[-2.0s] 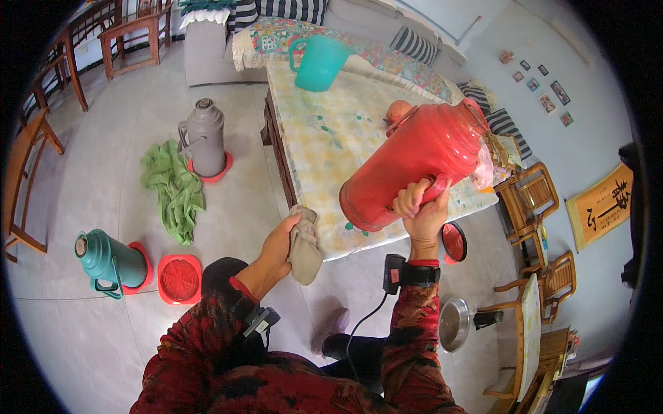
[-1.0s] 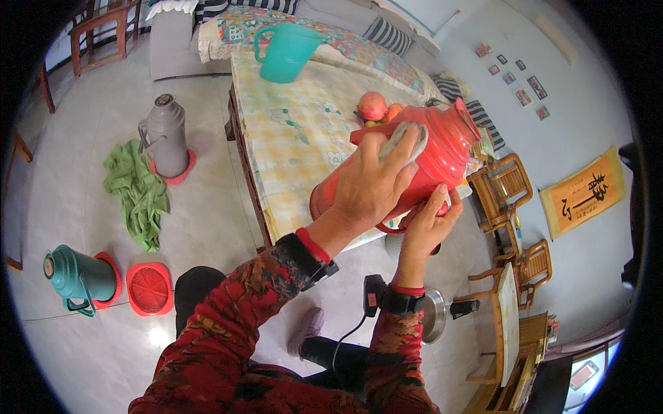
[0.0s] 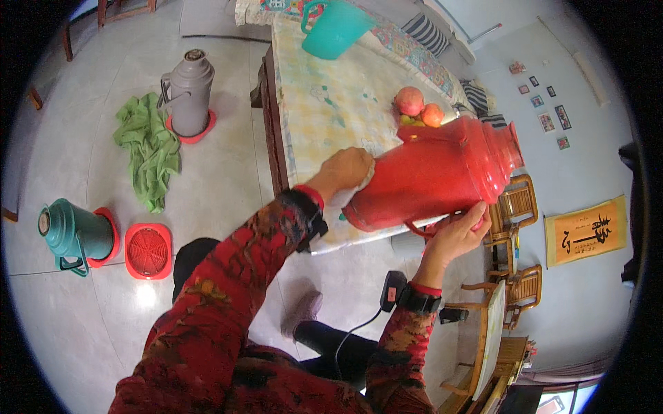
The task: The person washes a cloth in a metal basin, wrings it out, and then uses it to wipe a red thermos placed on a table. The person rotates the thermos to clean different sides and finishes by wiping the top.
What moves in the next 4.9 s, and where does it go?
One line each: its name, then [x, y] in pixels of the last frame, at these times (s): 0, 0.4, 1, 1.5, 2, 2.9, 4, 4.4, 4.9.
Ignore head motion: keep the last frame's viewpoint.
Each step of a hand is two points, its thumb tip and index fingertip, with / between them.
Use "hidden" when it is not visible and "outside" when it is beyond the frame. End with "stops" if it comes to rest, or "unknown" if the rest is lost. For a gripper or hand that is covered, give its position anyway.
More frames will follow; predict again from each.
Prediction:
grey-beige wiping cloth: [358, 182] [353, 212] [340, 197] [338, 203] [337, 209] [337, 213] [371, 250] [336, 258] [313, 223]
left hand: [370, 164]/[362, 167] [356, 226]/[348, 217] [343, 181]/[347, 176] [361, 265]/[361, 253] [345, 193]/[350, 185] [347, 184]/[349, 193] [371, 238]/[371, 245] [347, 235]/[359, 240] [329, 207]/[330, 199]

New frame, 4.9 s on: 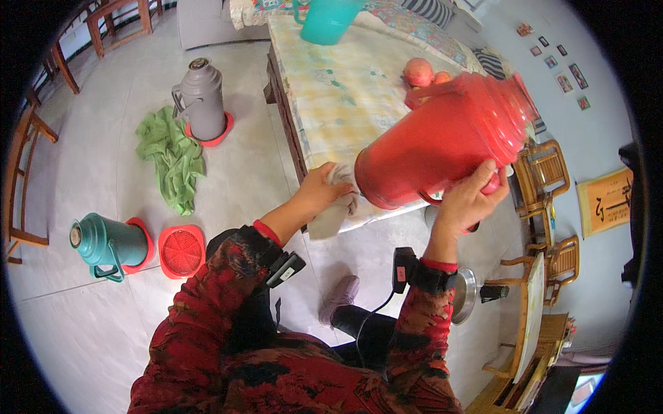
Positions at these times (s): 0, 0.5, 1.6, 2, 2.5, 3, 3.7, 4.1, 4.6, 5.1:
red thermos: [445, 141] [442, 137] [444, 140] [456, 135] [456, 135] [452, 133] [469, 131] [467, 128] [457, 135] [454, 135]
grey-beige wiping cloth: [335, 202] [356, 156] [399, 230] [380, 159] [377, 168] [438, 168] [446, 164] [481, 131] [389, 171] [396, 118]
left hand: [348, 184]/[349, 176] [372, 140]/[368, 137] [400, 239]/[397, 224] [390, 172]/[379, 136] [380, 179]/[380, 138] [437, 194]/[454, 174] [433, 189]/[451, 176] [459, 159]/[477, 150] [386, 181]/[395, 171] [390, 136]/[394, 124]
right hand: [491, 161]/[499, 164] [497, 168]/[499, 167] [492, 160]/[499, 164] [489, 163]/[499, 166] [488, 164]/[498, 166] [493, 176]/[493, 164] [486, 177]/[494, 165] [487, 176]/[491, 165] [495, 177]/[495, 165] [497, 180]/[495, 167]

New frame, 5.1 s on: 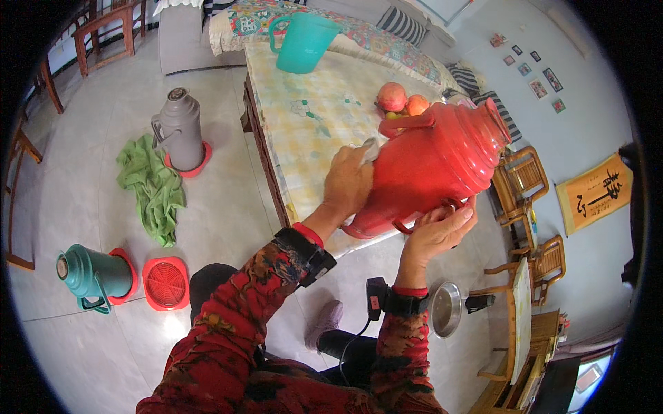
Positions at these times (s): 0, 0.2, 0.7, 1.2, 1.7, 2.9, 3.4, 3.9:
grey-beige wiping cloth: [369, 151] [332, 216] [382, 135] [351, 162] [384, 137] [393, 169] [385, 212] [391, 282]
left hand: [363, 169]/[367, 157] [343, 172]/[341, 171] [378, 139]/[382, 138] [351, 168]/[350, 168] [383, 150]/[381, 140] [397, 166]/[387, 163] [377, 152]/[408, 167] [403, 265]/[406, 245]
right hand: [468, 207]/[467, 192] [468, 206]/[467, 192] [469, 207]/[467, 191] [467, 206]/[465, 191] [458, 205]/[466, 192] [455, 200]/[466, 187] [467, 225]/[477, 205] [398, 288]/[400, 269]

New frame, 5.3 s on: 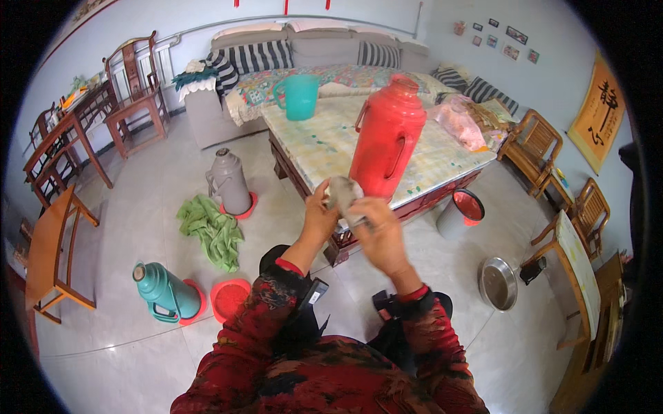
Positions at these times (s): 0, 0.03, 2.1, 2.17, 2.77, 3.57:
red thermos: [387, 140] [387, 140] [376, 134] [375, 134] [369, 133] [369, 132]
grey-beige wiping cloth: [345, 199] [344, 203] [401, 101] [398, 99] [383, 104] [405, 102]
left hand: [344, 205]/[332, 179] [344, 210]/[335, 185] [368, 134]/[369, 160] [365, 132]/[365, 157] [355, 129]/[357, 149] [359, 130]/[359, 152]
right hand: [361, 220]/[361, 210] [350, 226]/[348, 217] [406, 115]/[408, 98] [405, 110]/[406, 94] [387, 120]/[387, 106] [398, 113]/[400, 99]

